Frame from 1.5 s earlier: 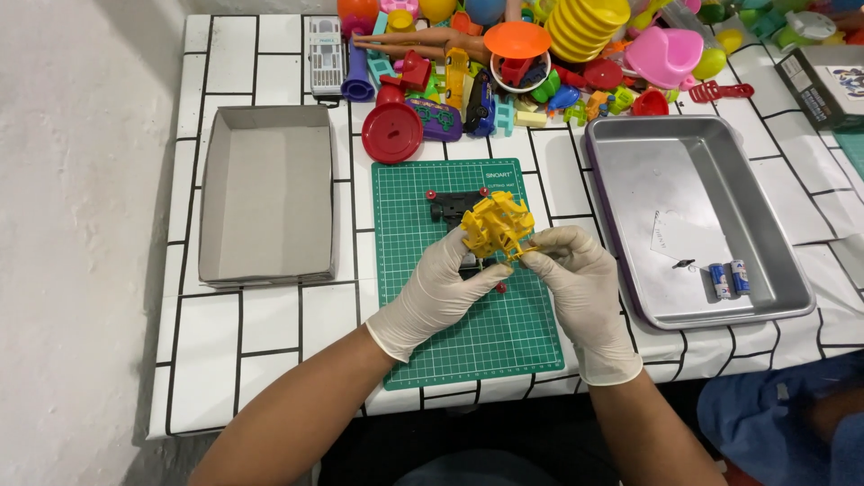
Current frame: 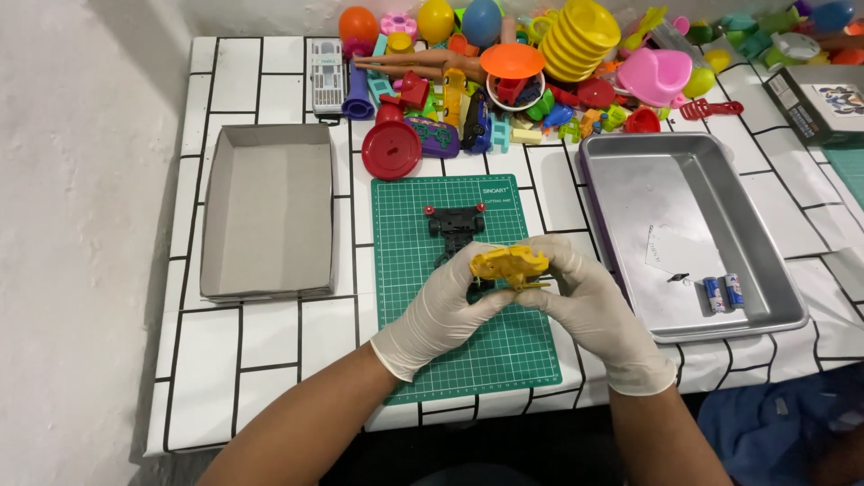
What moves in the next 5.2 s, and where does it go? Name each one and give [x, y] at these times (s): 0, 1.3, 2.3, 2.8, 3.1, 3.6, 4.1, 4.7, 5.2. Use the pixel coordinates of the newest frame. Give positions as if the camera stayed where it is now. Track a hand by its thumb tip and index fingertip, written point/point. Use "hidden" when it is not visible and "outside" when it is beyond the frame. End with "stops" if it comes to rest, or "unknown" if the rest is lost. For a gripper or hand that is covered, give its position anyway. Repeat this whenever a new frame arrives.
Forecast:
yellow toy car body shell: [509, 266] [529, 267] [517, 234] [492, 257] [486, 258] [481, 267] [483, 268] [479, 267] [476, 264]
black toy car chassis with red rollers: [459, 236] [459, 236] [459, 236] [458, 256] [461, 267] [461, 270] [462, 266] stops
left hand: [519, 290]/[514, 251] [522, 291]/[513, 272] [506, 289]/[501, 205] [443, 246]/[441, 188] [450, 249]/[440, 186] [453, 259]/[438, 182] [456, 257]/[447, 188] [455, 254]/[451, 192] [453, 251]/[449, 191]
right hand: [515, 299]/[521, 249] [517, 300]/[525, 274] [502, 260]/[539, 205] [498, 280]/[509, 240] [496, 276]/[499, 248] [491, 285]/[495, 258] [498, 296]/[497, 263] [492, 293]/[489, 261] [486, 289]/[493, 261]

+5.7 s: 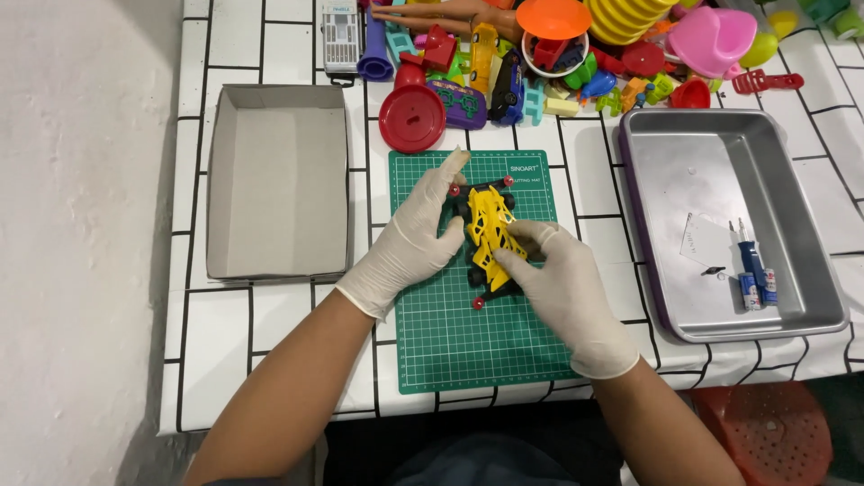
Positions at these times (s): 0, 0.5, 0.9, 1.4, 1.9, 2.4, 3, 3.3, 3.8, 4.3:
small black plastic clip: [713, 271] [713, 271] [713, 271] [713, 271] [713, 271] [713, 271] [713, 271] [713, 271] [709, 261] [519, 306]
left hand: [457, 221]/[466, 150] [484, 225]/[475, 177] [487, 223]/[480, 182] [497, 234]/[478, 184] [492, 234]/[478, 186] [501, 238]/[479, 186] stops
right hand: [498, 256]/[509, 232] [504, 248]/[508, 224] [508, 276]/[506, 228] [504, 264]/[505, 226] [504, 265]/[507, 228] [504, 264]/[507, 228] [545, 282]/[548, 237] [713, 279]/[721, 269] [716, 270]/[711, 265] [525, 315]/[521, 309]

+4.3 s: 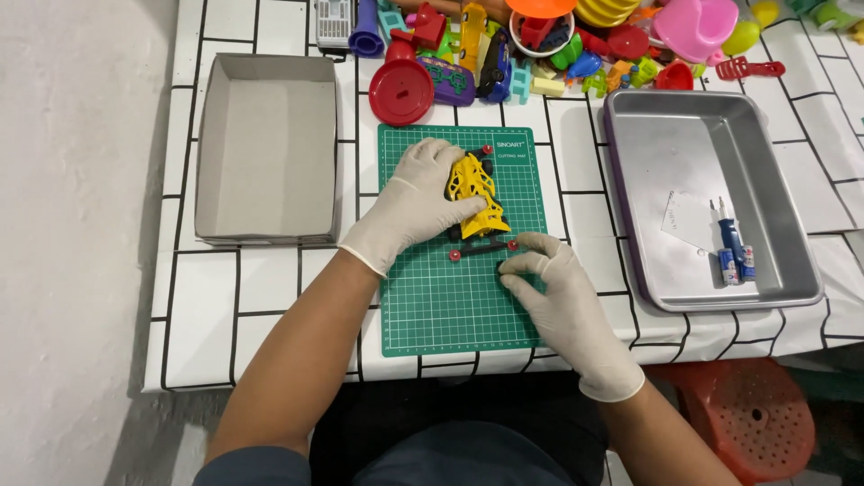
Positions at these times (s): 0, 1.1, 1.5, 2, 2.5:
yellow toy car body shell: [475, 196] [482, 195] [510, 199] [538, 202] [539, 223]
black toy car chassis with red rollers: [474, 203] [479, 205] [508, 208] [535, 215] [535, 236]
small black plastic clip: [501, 271] hidden hidden [559, 289] hidden
left hand: [486, 206]/[460, 156] [485, 196]/[425, 155] [528, 206]/[506, 193] [556, 198]/[543, 190] [549, 217]/[556, 220]
right hand: [507, 279]/[503, 273] [521, 246]/[518, 242] [544, 282]/[546, 273] [560, 296]/[563, 296] [556, 289]/[564, 304]

